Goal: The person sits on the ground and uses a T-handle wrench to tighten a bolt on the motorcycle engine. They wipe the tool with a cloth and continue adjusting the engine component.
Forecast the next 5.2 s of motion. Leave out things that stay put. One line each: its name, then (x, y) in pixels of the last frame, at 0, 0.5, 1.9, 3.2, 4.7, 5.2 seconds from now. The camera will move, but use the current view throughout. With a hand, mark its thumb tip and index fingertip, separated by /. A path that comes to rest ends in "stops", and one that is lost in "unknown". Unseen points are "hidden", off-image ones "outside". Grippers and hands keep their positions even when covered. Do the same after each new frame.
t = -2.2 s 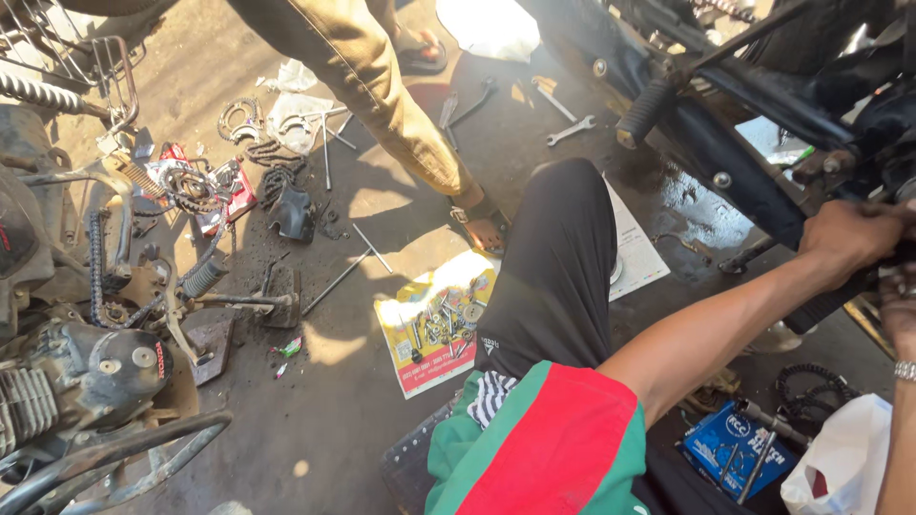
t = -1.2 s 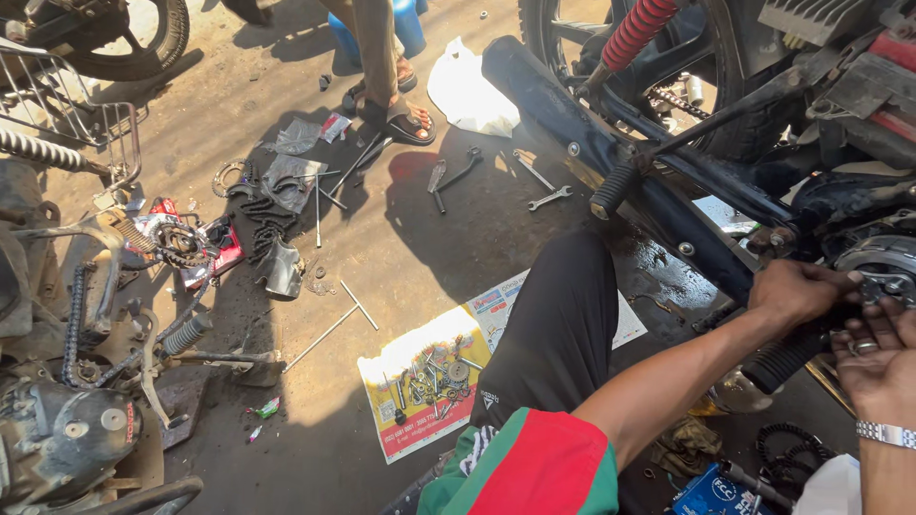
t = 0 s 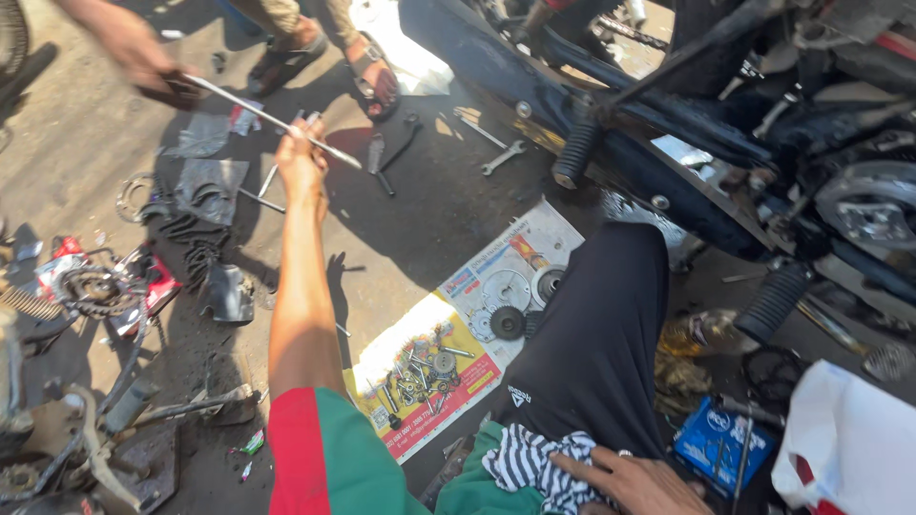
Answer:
steel T-handle socket wrench: (272, 120) hidden (760, 387) (789, 431) (739, 418) (772, 430)
navy and white striped cloth: (541, 465) (556, 483) (734, 459) outside outside outside
right hand: (586, 509)/(554, 455) outside/(597, 483) (719, 480)/(758, 455) outside outside outside

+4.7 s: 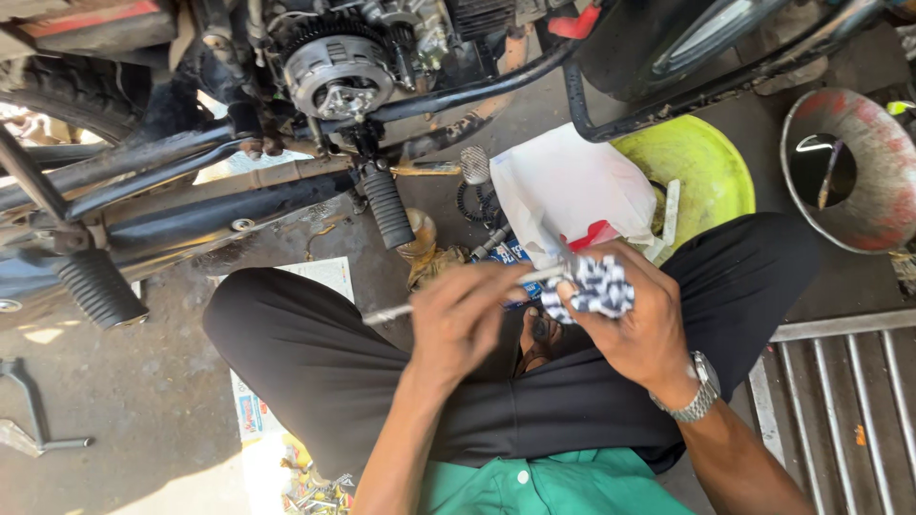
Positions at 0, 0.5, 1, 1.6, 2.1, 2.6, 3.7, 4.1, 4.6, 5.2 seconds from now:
steel T-handle socket wrench: (469, 292) (486, 277) (426, 235) (428, 315) (437, 318) (400, 282) (449, 305) (430, 305) (413, 294) (433, 294)
navy and white striped cloth: (590, 288) (592, 310) (614, 450) (605, 464) (605, 464) (605, 464) (580, 325) (578, 325) (575, 326) (558, 415)
left hand: (497, 292)/(519, 266) (519, 263)/(520, 247) (418, 230)/(435, 212) (343, 242)/(351, 215) (360, 255)/(362, 241) (431, 314)/(429, 292) (470, 316)/(462, 301) (466, 317)/(453, 301) (487, 320)/(472, 309) (482, 312)/(461, 294)
right hand: (563, 298)/(580, 270) (578, 313)/(581, 296) (608, 471)/(586, 415) (553, 404)/(528, 375) (543, 433)/(517, 368) (577, 453)/(567, 413) (583, 365)/(593, 361) (585, 356)/(593, 354) (587, 350)/(599, 353) (618, 345)/(602, 341)

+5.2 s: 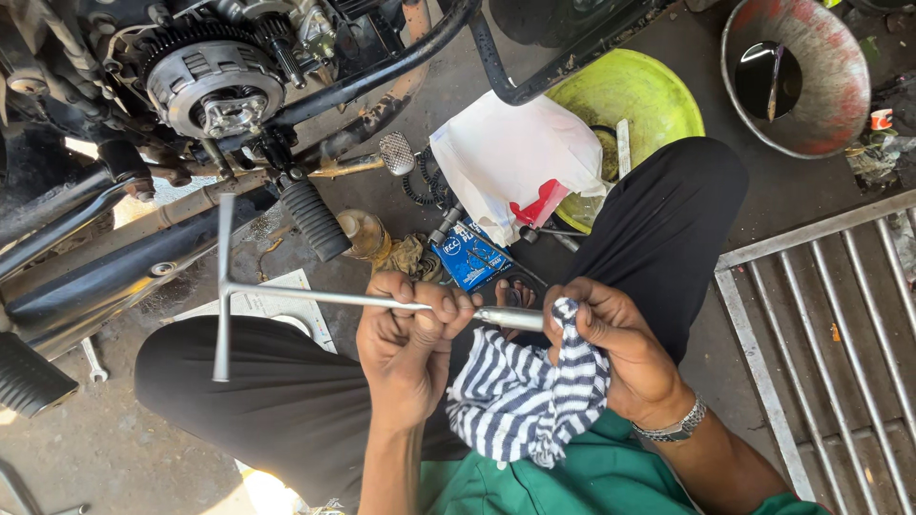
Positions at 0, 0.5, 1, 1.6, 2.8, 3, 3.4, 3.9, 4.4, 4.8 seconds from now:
steel T-handle socket wrench: (379, 302) (389, 295) (471, 265) (395, 217) (372, 206) (374, 204) (371, 205) stops
navy and white striped cloth: (532, 393) (566, 409) (579, 377) stops
left hand: (433, 310)/(411, 295) (440, 312)/(435, 302) (396, 276)/(406, 250) (335, 167)/(318, 137) (316, 138)/(314, 108) (323, 141)/(314, 109) (334, 144)/(310, 111) (340, 164)/(351, 149) (357, 191)/(371, 173) (361, 196)/(367, 163)
right hand: (580, 311)/(565, 309) (586, 397)/(570, 359) (530, 274)/(472, 319) (426, 257)/(417, 258) (388, 257)/(400, 243) (391, 251)/(392, 245) (388, 257)/(381, 251) (386, 247)/(379, 245) (396, 246)/(391, 260) (398, 257)/(389, 261)

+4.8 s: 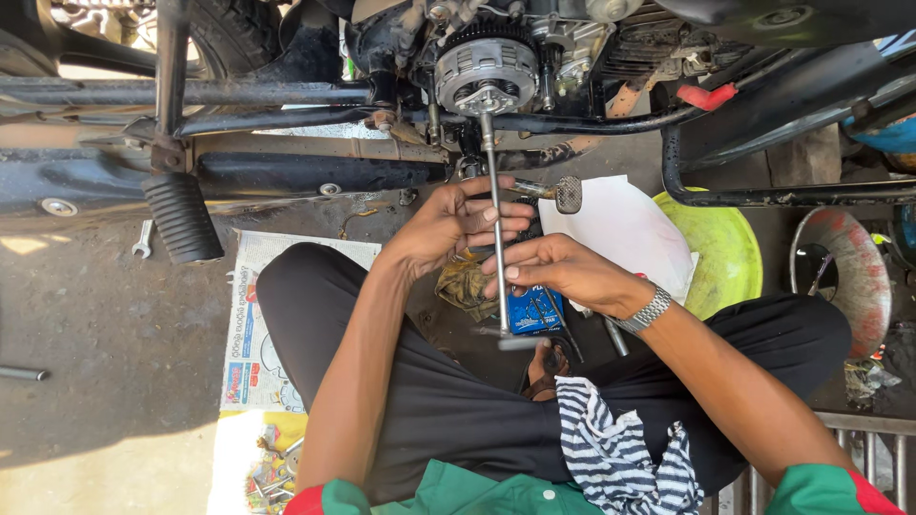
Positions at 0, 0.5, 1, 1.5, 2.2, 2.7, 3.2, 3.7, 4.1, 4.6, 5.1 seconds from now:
left hand: (502, 210)/(511, 185) (501, 202)/(505, 185) (500, 198)/(503, 190) (499, 215)/(510, 198) (497, 193)/(510, 180) (502, 196)/(514, 189) (499, 204)/(524, 190) (504, 203)/(523, 186) (505, 201)/(517, 186) (504, 186)/(516, 171) (495, 157)/(480, 113)
right hand: (507, 276)/(486, 275) (511, 275)/(491, 267) (505, 274)/(486, 254) (501, 291)/(489, 272) (503, 276)/(486, 272) (512, 287)/(492, 275) (516, 292)/(492, 274) (520, 291)/(493, 269) (522, 287)/(496, 261) (521, 285)/(493, 255) (516, 277)/(495, 252)

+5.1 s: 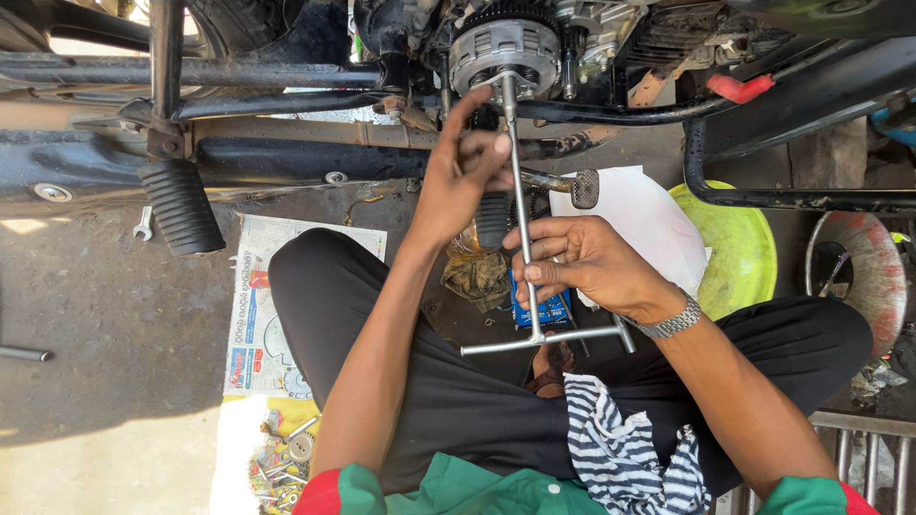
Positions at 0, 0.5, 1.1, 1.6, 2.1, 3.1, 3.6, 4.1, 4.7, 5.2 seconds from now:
steel T-handle socket wrench: (521, 207) (521, 204) (503, 210) (523, 207) (565, 137) (564, 143) (554, 144) (569, 144) (535, 144) (521, 133)
left hand: (509, 148)/(494, 100) (495, 121)/(480, 62) (487, 111)/(484, 65) (492, 112)/(485, 66) (494, 107)/(486, 66) (454, 124)/(451, 86) (473, 122)/(471, 91) (468, 126)/(474, 92) (474, 135)/(466, 98) (484, 131)/(461, 89)
right hand: (526, 274)/(505, 247) (525, 272)/(507, 247) (503, 210)/(494, 213) (528, 182)/(507, 195) (533, 100)/(530, 68) (524, 133)/(521, 107) (517, 142)/(507, 126) (532, 139)/(522, 129) (513, 133)/(506, 104) (500, 125)/(493, 98)

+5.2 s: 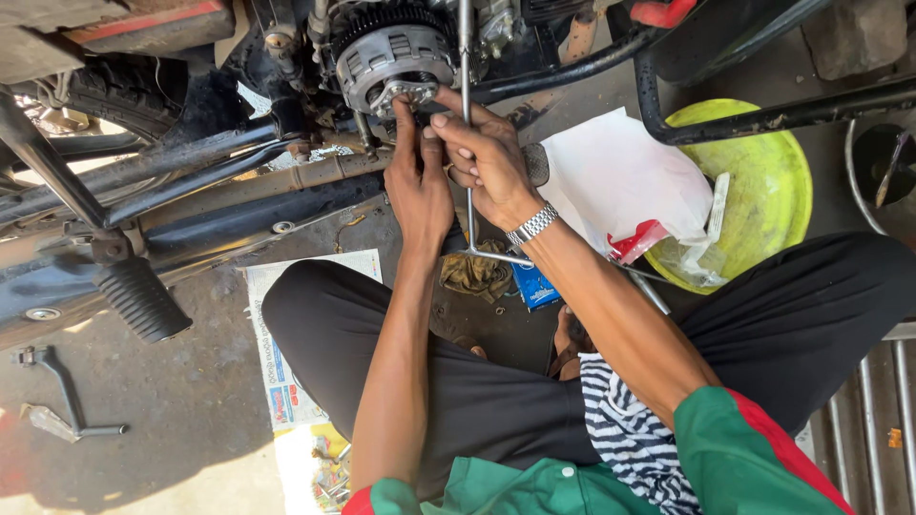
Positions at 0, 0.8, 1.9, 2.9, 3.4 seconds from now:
steel T-handle socket wrench: (468, 122) (484, 207) (520, 113) (526, 110) (514, 113)
left hand: (430, 131)/(397, 95) (459, 127)/(456, 98) (503, 95)/(501, 44) (511, 102)/(504, 43) (504, 95)/(507, 42)
right hand: (441, 122)/(432, 94) (466, 178)/(468, 199) unknown

